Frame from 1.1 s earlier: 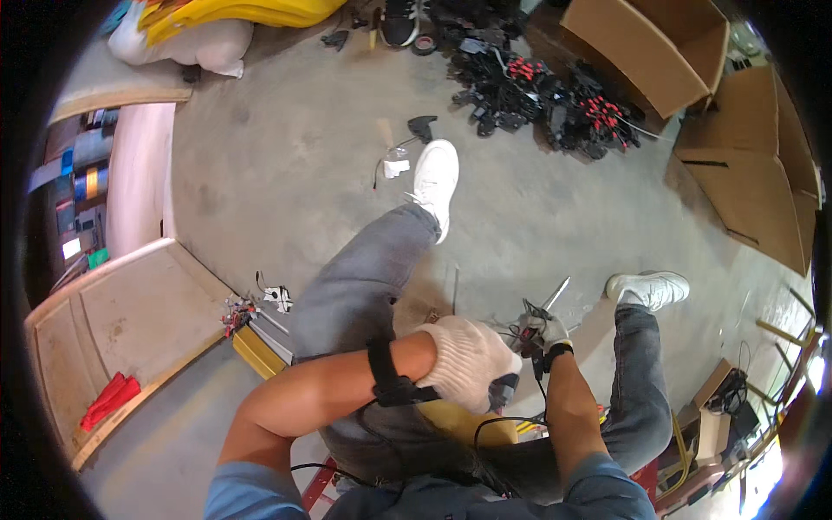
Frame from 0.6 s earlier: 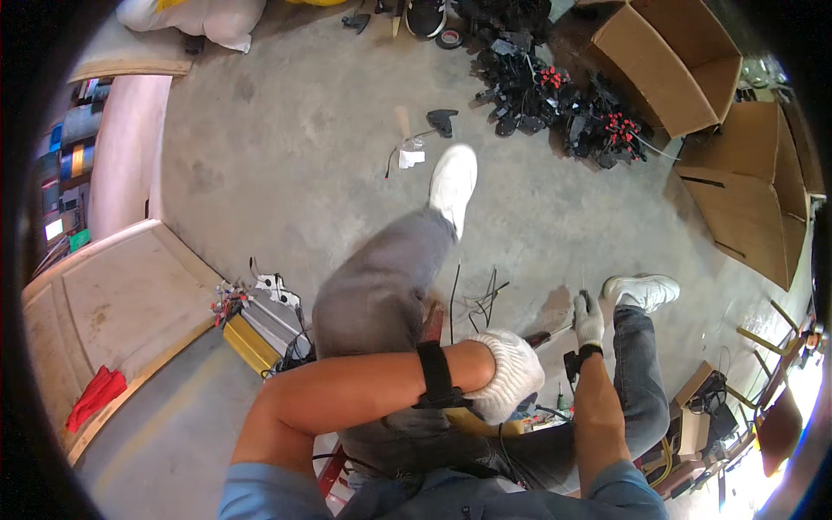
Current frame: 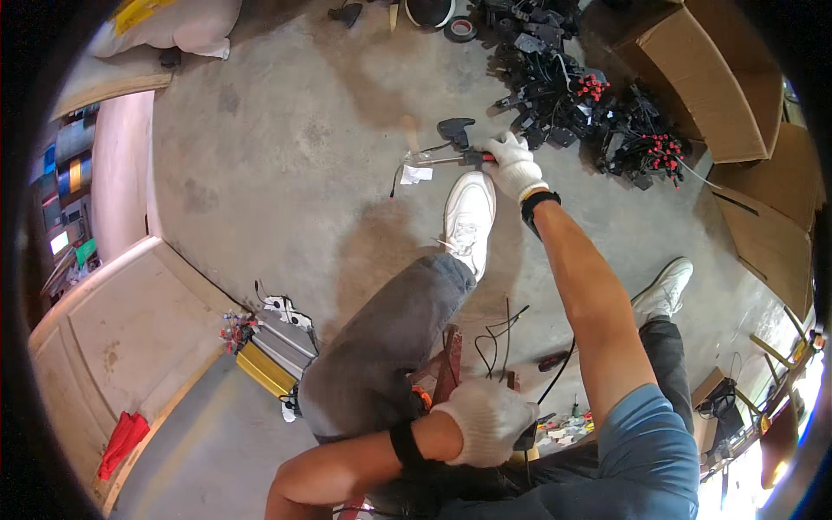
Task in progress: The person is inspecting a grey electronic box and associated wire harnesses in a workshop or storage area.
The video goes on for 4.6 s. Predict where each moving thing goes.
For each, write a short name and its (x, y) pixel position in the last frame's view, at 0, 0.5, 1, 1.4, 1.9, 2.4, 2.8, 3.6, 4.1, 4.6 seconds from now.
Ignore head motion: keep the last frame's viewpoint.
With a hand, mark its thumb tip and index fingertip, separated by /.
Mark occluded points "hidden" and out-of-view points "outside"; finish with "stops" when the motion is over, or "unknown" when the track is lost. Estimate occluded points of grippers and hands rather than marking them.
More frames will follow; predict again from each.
red and black soldering iron: (471, 157) (478, 150) (475, 142) (475, 144) (477, 143) (468, 149) (472, 148) (481, 146) (457, 133) (445, 123)
black plastic module with short wire: hidden hidden (428, 101) (428, 101) (428, 101) (432, 101) (459, 105) (431, 115) stops
left hand: (508, 442)/(512, 418) (512, 437)/(513, 415) (510, 439)/(512, 415) (510, 438)/(514, 414) (515, 438)/(513, 413) (496, 436)/(503, 405) stops
right hand: (488, 165)/(480, 147) (492, 157)/(488, 139) (493, 147)/(491, 128) (492, 152)/(494, 134) (489, 143)/(493, 127) (453, 114)/(447, 100) (451, 117)/(471, 117) (500, 156)/(496, 138) (480, 142)/(474, 127) (468, 136)/(471, 117)

